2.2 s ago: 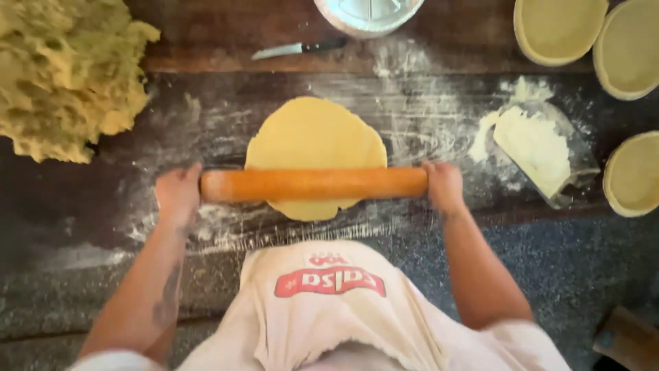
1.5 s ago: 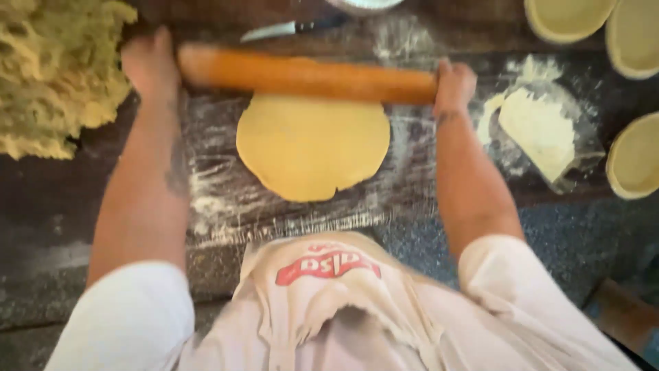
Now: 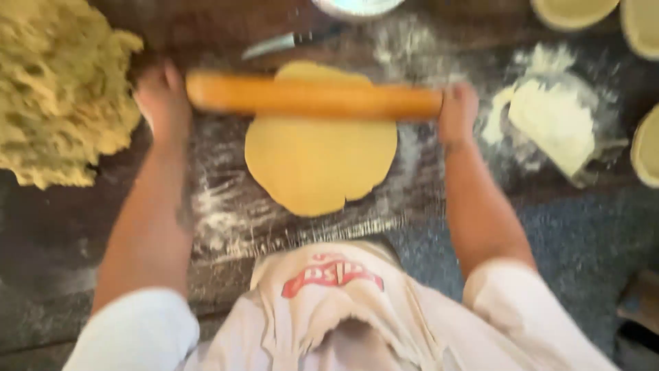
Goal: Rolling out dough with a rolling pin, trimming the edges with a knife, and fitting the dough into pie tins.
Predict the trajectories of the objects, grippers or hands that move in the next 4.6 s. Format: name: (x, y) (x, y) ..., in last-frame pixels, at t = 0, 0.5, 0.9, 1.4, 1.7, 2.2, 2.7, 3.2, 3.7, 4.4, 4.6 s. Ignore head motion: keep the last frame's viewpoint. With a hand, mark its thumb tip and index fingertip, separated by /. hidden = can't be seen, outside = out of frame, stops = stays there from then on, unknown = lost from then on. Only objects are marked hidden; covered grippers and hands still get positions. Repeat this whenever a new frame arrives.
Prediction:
wooden rolling pin: (314, 98) (315, 113) (316, 103) (319, 164) (316, 84) (319, 140) (319, 213) (459, 157) (457, 149) stops
flat round dough sheet: (321, 139) (321, 139) (321, 139) (321, 139) (321, 139) (321, 139) (321, 139) (322, 149) (321, 147) (275, 169) (273, 174)
left hand: (159, 68)/(163, 88) (171, 93)/(173, 116) (170, 89)/(175, 101) (184, 142)/(185, 159) (162, 80)/(166, 91) (178, 132)/(181, 147) (199, 173)/(203, 188) (275, 121)/(249, 94) (295, 100)/(290, 92) (231, 202)/(229, 200) (210, 184)/(212, 183)
right hand: (445, 80)/(444, 88) (442, 102)/(441, 111) (440, 88)/(444, 103) (439, 128)/(438, 137) (441, 72)/(442, 79) (439, 121)/(439, 134) (403, 198)/(406, 192) (435, 178)/(460, 159) (392, 165)/(400, 153) (335, 143)/(332, 139) (326, 154)/(326, 149)

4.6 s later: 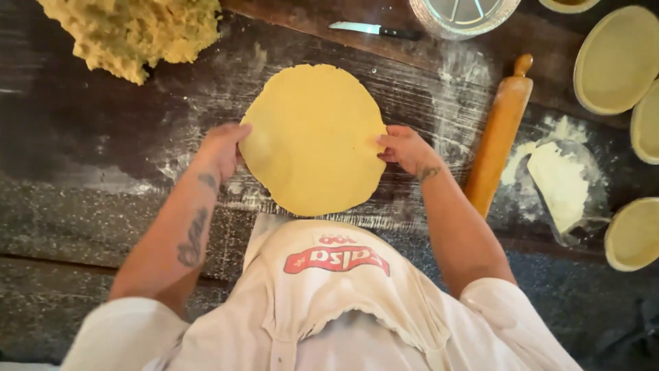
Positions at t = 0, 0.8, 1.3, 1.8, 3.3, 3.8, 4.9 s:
wooden rolling pin: (495, 153) (495, 153) (495, 153) (495, 153) (364, 74) (362, 82) (360, 112)
flat round dough sheet: (312, 140) (314, 140) (341, 140) (339, 141) (343, 134) stops
left hand: (250, 128)/(249, 129) (268, 138)/(266, 133) (296, 107)/(290, 105) (296, 119)/(289, 109) (235, 22)/(228, 34) (237, 37)/(231, 45) (230, 55)/(226, 77)
right hand: (372, 137)/(371, 134) (365, 179)/(366, 173) (406, 138)/(402, 136) (359, 156)/(385, 118) (478, 98)/(475, 115) (465, 107)/(460, 117) (462, 119)/(459, 131)

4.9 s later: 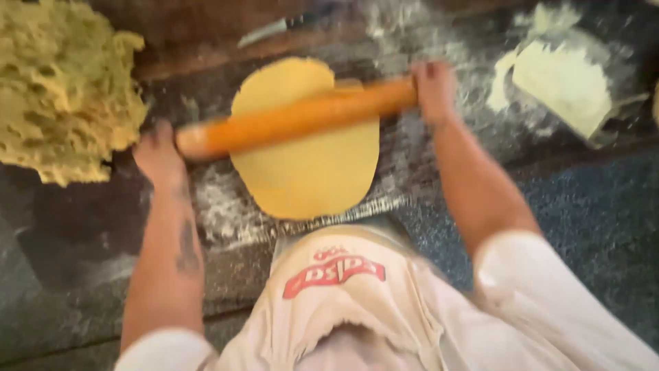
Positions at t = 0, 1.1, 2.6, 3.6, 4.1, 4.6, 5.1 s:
wooden rolling pin: (299, 117) (319, 202) (466, 116) (465, 108) (296, 168) (289, 148) (281, 97)
flat round dough sheet: (305, 139) (305, 139) (298, 157) (296, 143) stops
left hand: (162, 124)/(169, 145) (199, 203)/(201, 211) (254, 128)/(250, 127) (266, 199)/(264, 195) (154, 189)/(162, 181) (165, 151)/(171, 159) (153, 103)/(150, 112)
right hand: (415, 68)/(420, 81) (434, 154)/(433, 162) (357, 193)/(356, 185) (445, 146)/(482, 114) (345, 184)/(333, 151) (418, 90)/(417, 104) (406, 44)/(411, 53)

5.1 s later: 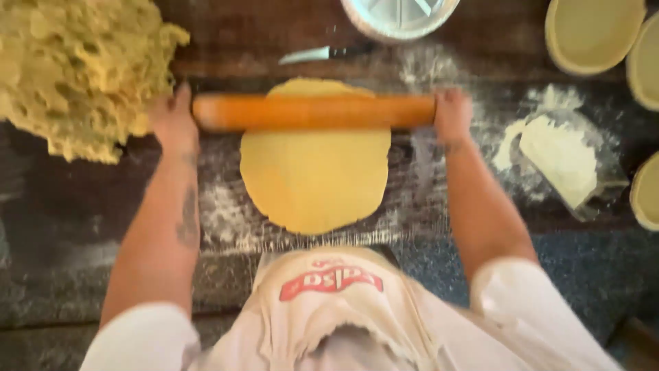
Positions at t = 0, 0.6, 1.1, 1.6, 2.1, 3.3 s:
wooden rolling pin: (314, 111) (320, 172) (320, 214) (330, 206) (475, 160) (500, 157)
left hand: (190, 89)/(182, 97) (204, 147)/(200, 158) (203, 190)/(200, 196) (211, 171)/(208, 171) (311, 189)/(315, 176) (254, 169)/(256, 170)
right hand: (437, 88)/(439, 97) (438, 151)/(438, 159) (436, 195)/(433, 202) (367, 237)/(368, 199) (451, 200)/(481, 188) (373, 171)/(372, 171)

